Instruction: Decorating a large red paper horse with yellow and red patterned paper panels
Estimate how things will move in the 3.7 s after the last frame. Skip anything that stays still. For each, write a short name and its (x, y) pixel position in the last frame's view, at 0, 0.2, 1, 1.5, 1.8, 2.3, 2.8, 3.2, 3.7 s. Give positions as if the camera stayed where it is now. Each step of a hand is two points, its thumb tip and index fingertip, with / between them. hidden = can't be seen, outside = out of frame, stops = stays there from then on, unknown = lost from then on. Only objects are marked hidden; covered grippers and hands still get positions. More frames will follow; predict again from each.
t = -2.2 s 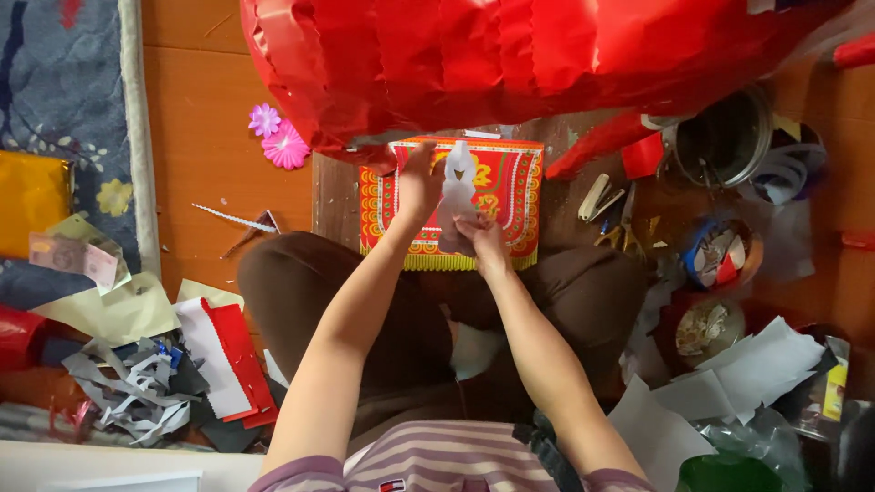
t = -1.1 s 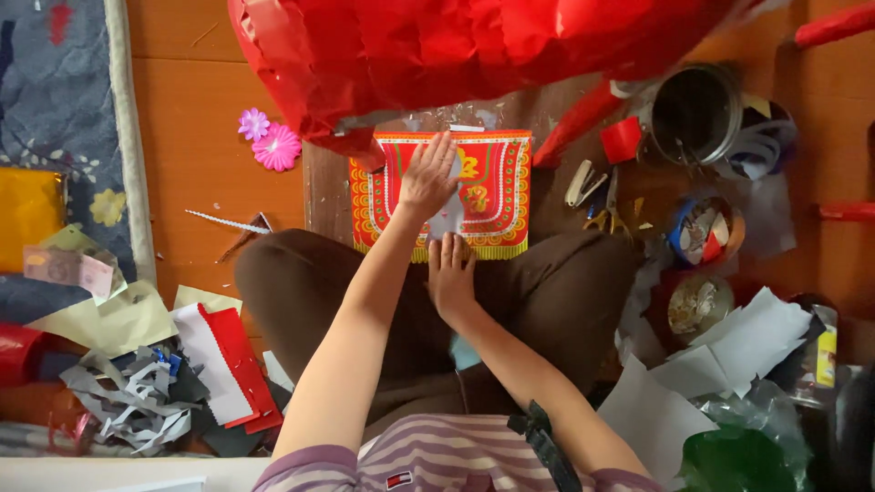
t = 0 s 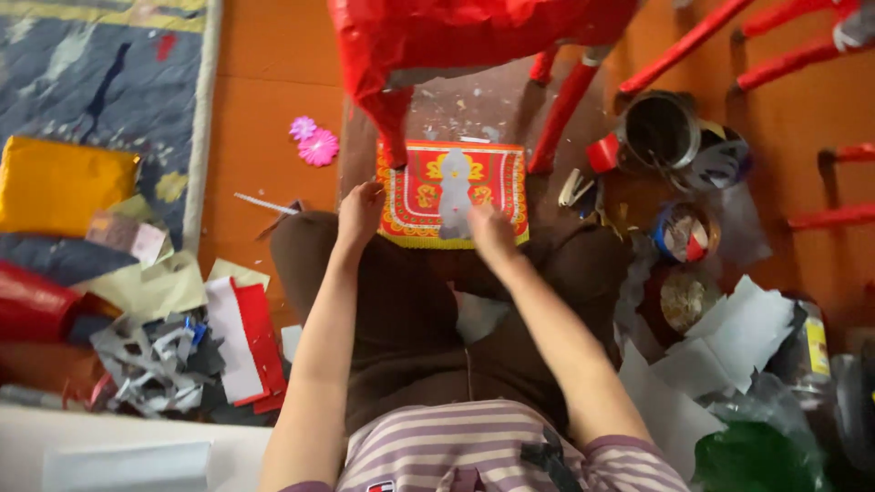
large red paper horse: (472, 27) (472, 27) (472, 27) (472, 27) outside (496, 0) (487, 2) (481, 0) (478, 5)
thin glue brush: (652, 153) (655, 152) (667, 146) (620, 170) (616, 164) (480, 115) (410, 114) (477, 109) (475, 98)
left hand: (384, 192)/(382, 186) (389, 191)/(387, 185) (400, 185)/(396, 181) (398, 187)/(395, 182) (397, 173)/(382, 155) (406, 158)/(387, 142) stops
right hand: (475, 214)/(477, 213) (589, 167)/(589, 170) (657, 169)/(659, 152) (622, 188)/(616, 182) (616, 178)/(612, 176) (484, 158)/(483, 151) (434, 162)/(422, 156) (470, 154)/(473, 143) (483, 148)/(480, 143)

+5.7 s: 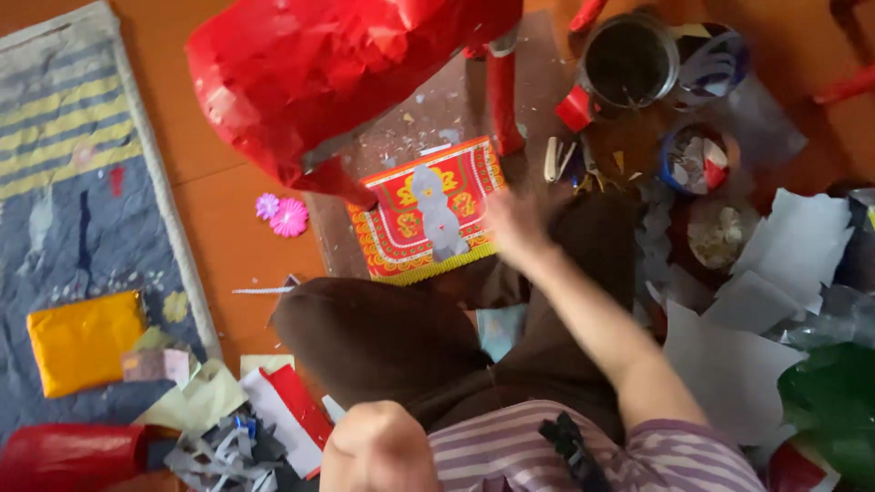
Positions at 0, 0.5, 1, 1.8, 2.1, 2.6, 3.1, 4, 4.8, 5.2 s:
red and yellow patterned paper panel: (432, 212) (432, 212) (437, 208) (443, 209) (446, 209) (439, 216) (442, 214) (441, 213) (427, 294) (409, 229)
grey paper cutout: (437, 213) (437, 213) (437, 213) (437, 213) (437, 213) (437, 213) (437, 213) (437, 213) (453, 315) (407, 228)
right hand: (483, 215)/(482, 213) (439, 265)/(438, 262) (435, 258)/(438, 256) (438, 266)/(437, 263) (446, 258)/(442, 259) (424, 282)/(417, 273) outside (418, 278)/(421, 274) (404, 298)/(385, 281) (491, 159)/(487, 144)

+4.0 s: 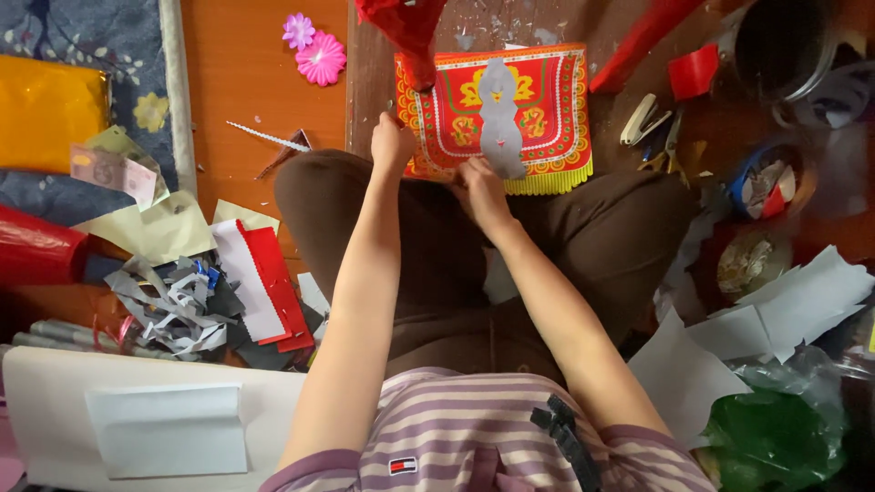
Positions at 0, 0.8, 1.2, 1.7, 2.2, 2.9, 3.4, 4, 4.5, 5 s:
red and yellow patterned paper panel: (495, 120) (464, 207) (503, 125) (551, 13) outside outside outside outside outside outside
grey paper cutout: (500, 120) (487, 237) (507, 119) (545, 16) outside outside (580, 7) (563, 16) (550, 11) (557, 2)
left hand: (405, 126)/(398, 125) (456, 127)/(461, 126) (371, 24)/(368, 29) outside outside outside outside outside outside outside
right hand: (451, 182)/(457, 178) (454, 199)/(445, 171) (656, 73)/(666, 50) outside outside outside outside outside outside (638, 176)/(630, 160)

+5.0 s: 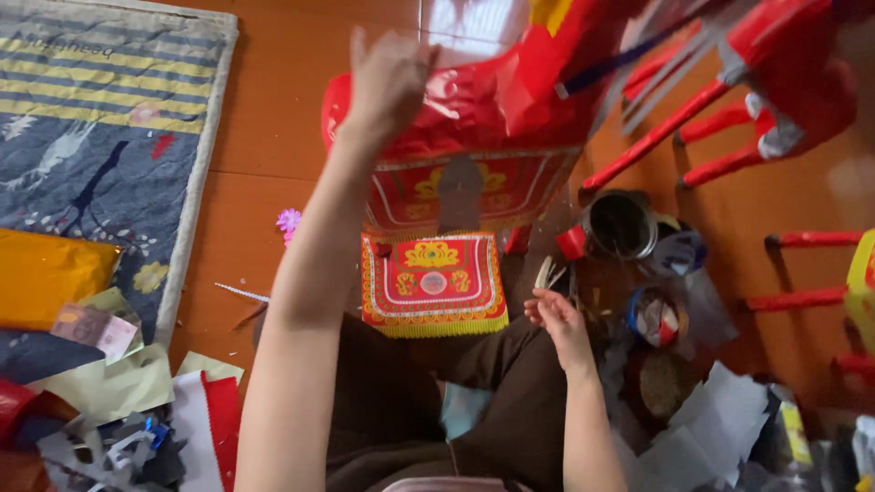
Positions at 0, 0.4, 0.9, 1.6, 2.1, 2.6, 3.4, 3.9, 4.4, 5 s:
pink and green paper ornament with white back: hidden hidden hidden hidden hidden hidden (712, 444) (721, 408) (482, 309) (422, 286)
left hand: (426, 53)/(425, 79) (343, 155)/(310, 112) (356, 160)/(323, 114) (441, 165)/(415, 106) (498, 155)/(467, 98) (476, 146)/(471, 92) (401, 320)/(402, 308) (399, 312)/(397, 305) (457, 343)/(462, 309) (408, 306)/(409, 294)
right hand: (541, 301)/(534, 292) (520, 300)/(514, 290) (422, 199)/(431, 157) (583, 159)/(632, 127) (569, 147)/(639, 93) (592, 204)/(618, 189) (673, 415)/(680, 417) (707, 415)/(701, 423) (465, 315)/(461, 312) (621, 259)/(623, 247)

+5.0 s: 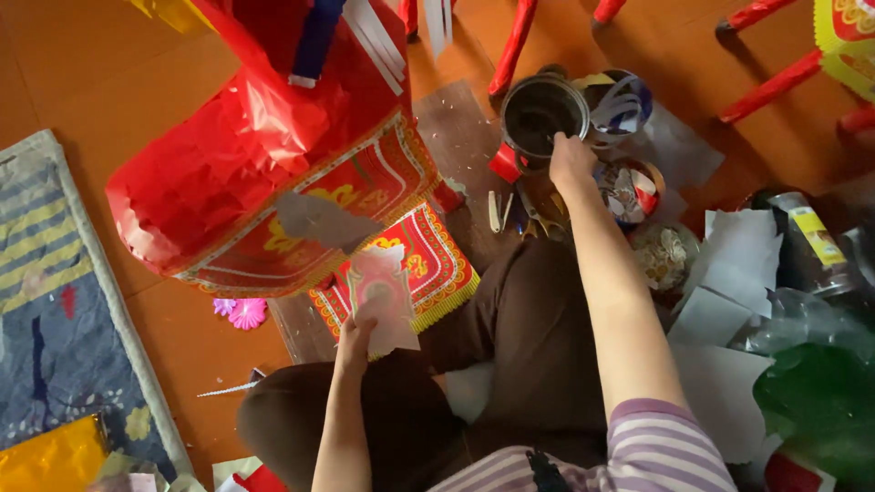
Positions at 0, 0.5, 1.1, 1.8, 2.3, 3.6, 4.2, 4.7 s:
thin glue brush: (558, 138) (521, 173) (508, 203) (361, 275) (398, 344) (372, 270) (405, 263) (414, 293)
pink and green paper ornament with white back: (381, 295) (381, 298) (386, 272) (383, 265) (390, 267) (390, 262) stops
left hand: (377, 322)/(374, 309) (374, 323)/(369, 306) (388, 309)/(383, 293) (393, 297)/(389, 285) (416, 310)/(391, 289) (415, 307)/(395, 292) (413, 302)/(393, 290) (423, 309)/(399, 288)
right hand: (563, 158)/(559, 142) (531, 194)/(528, 177) (520, 256)/(508, 244) (403, 302)/(386, 282) (436, 359)/(425, 348) (411, 285)/(398, 275) (426, 283)/(421, 268) (452, 312)/(441, 304)

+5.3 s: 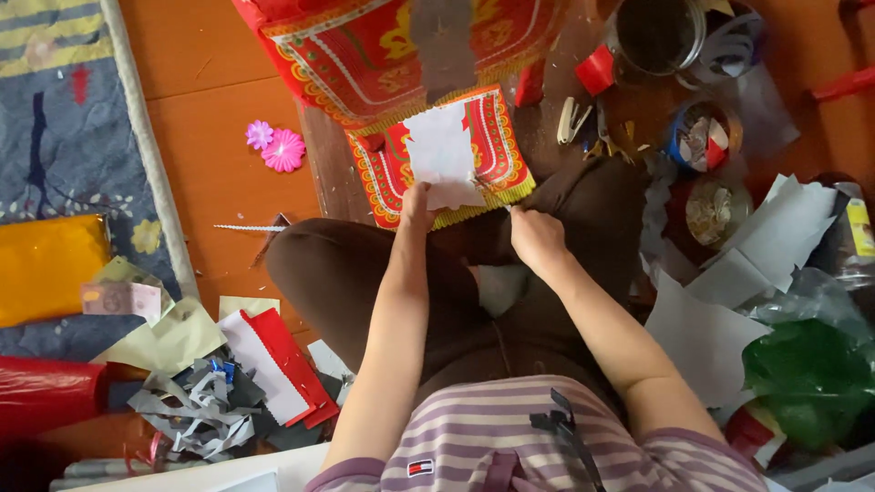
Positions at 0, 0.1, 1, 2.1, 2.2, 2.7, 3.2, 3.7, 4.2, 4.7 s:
thin glue brush: (494, 195) (494, 193) (688, 63) hidden hidden hidden hidden hidden hidden hidden
pink and green paper ornament with white back: (442, 156) (442, 156) (464, 156) outside outside outside outside outside outside outside
left hand: (435, 184)/(432, 188) (429, 181)/(428, 181) (442, 168)/(443, 165) outside outside outside outside (401, 15)/outside (396, 10)/outside (385, 54)/outside
right hand: (521, 224)/(516, 216) (523, 221)/(517, 214) (581, 147)/(574, 120) outside outside outside outside outside outside (445, 13)/outside

